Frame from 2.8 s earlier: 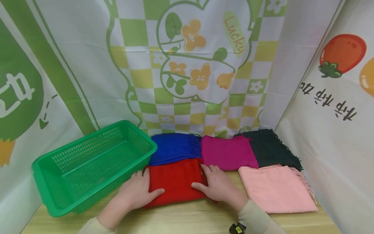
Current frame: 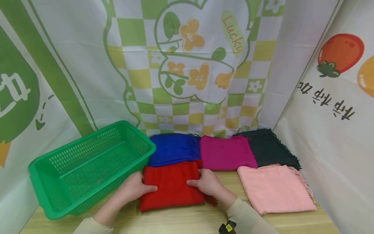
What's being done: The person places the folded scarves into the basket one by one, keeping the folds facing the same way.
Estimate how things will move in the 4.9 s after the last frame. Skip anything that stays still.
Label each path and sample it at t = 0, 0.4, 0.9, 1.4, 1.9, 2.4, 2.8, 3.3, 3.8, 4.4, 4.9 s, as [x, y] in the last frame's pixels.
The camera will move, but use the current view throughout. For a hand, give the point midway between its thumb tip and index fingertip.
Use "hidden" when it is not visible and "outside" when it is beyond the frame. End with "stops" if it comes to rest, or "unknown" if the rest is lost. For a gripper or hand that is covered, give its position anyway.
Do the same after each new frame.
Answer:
red folded scarf: [172, 186] [172, 186] [172, 187] [172, 188] [172, 188] [173, 188] [173, 188] [173, 187] [174, 186] [173, 184] [166, 177]
left hand: [148, 184] [149, 185] [150, 185] [150, 184] [150, 184] [150, 183] [151, 184] [151, 184] [151, 182] [150, 179] [143, 173]
right hand: [185, 178] [185, 180] [186, 181] [187, 180] [185, 177] [184, 176] [185, 175] [185, 174] [185, 172] [186, 169] [180, 161]

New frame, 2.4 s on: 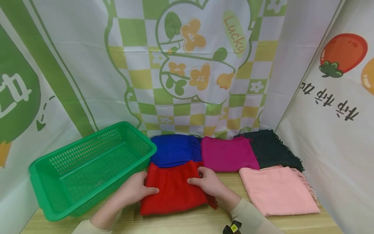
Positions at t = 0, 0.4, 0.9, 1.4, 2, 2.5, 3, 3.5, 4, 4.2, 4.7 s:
red folded scarf: [174, 189] [174, 189] [174, 189] [175, 187] [174, 185] [167, 178] [158, 170] [148, 165] [138, 161] [132, 159] [123, 156]
left hand: [151, 185] [152, 185] [152, 185] [152, 184] [151, 180] [144, 174] [133, 169] [125, 164] [114, 160] [109, 159] [101, 155]
right hand: [185, 177] [186, 177] [186, 175] [187, 174] [187, 171] [181, 162] [173, 154] [162, 147] [152, 142] [148, 141] [142, 137]

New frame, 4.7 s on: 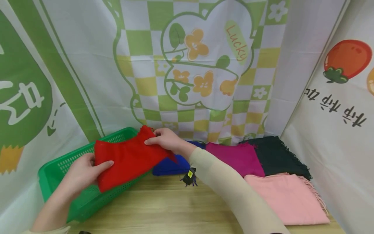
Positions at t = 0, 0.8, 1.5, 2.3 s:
red folded scarf: [128, 161] [118, 159] [110, 164] [112, 168]
left hand: [106, 159] [94, 160] [86, 166] [87, 169]
right hand: [146, 142] [136, 142] [128, 149] [129, 153]

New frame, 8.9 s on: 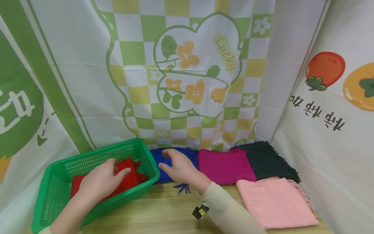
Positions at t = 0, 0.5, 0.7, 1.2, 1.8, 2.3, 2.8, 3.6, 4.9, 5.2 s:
left hand: [120, 165] [133, 165] [139, 166] [151, 168] [161, 166] [173, 169] [184, 172] [206, 182] [233, 196] [237, 199]
right hand: [156, 157] [175, 156] [183, 156] [204, 158] [227, 161] [243, 165] [257, 167] [273, 170] unknown

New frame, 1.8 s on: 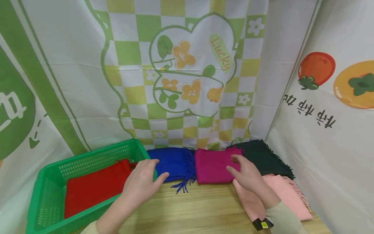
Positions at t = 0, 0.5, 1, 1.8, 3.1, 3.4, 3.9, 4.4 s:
light pink folded scarf: [277, 195] [277, 195] [277, 195] [277, 195] hidden [267, 199] stops
left hand: [159, 166] [170, 169] [181, 172] [203, 181] [230, 194] [234, 197] [241, 195] [241, 193]
right hand: [223, 160] [239, 163] [253, 165] [269, 167] unknown

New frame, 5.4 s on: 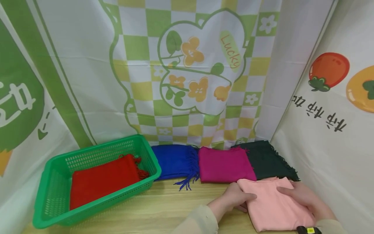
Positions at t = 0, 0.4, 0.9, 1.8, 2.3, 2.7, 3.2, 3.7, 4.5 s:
light pink folded scarf: [275, 204] [275, 204] [274, 205] [271, 205] [266, 205] [264, 204] [260, 202] [256, 200] [247, 197]
left hand: [248, 193] [247, 195] [246, 196] [241, 194] [236, 193] [234, 193] [230, 190] [226, 187] [217, 184]
right hand: [273, 183] [272, 183] [271, 183] [270, 183] [265, 184] [263, 184] [261, 183] [258, 181] [251, 178]

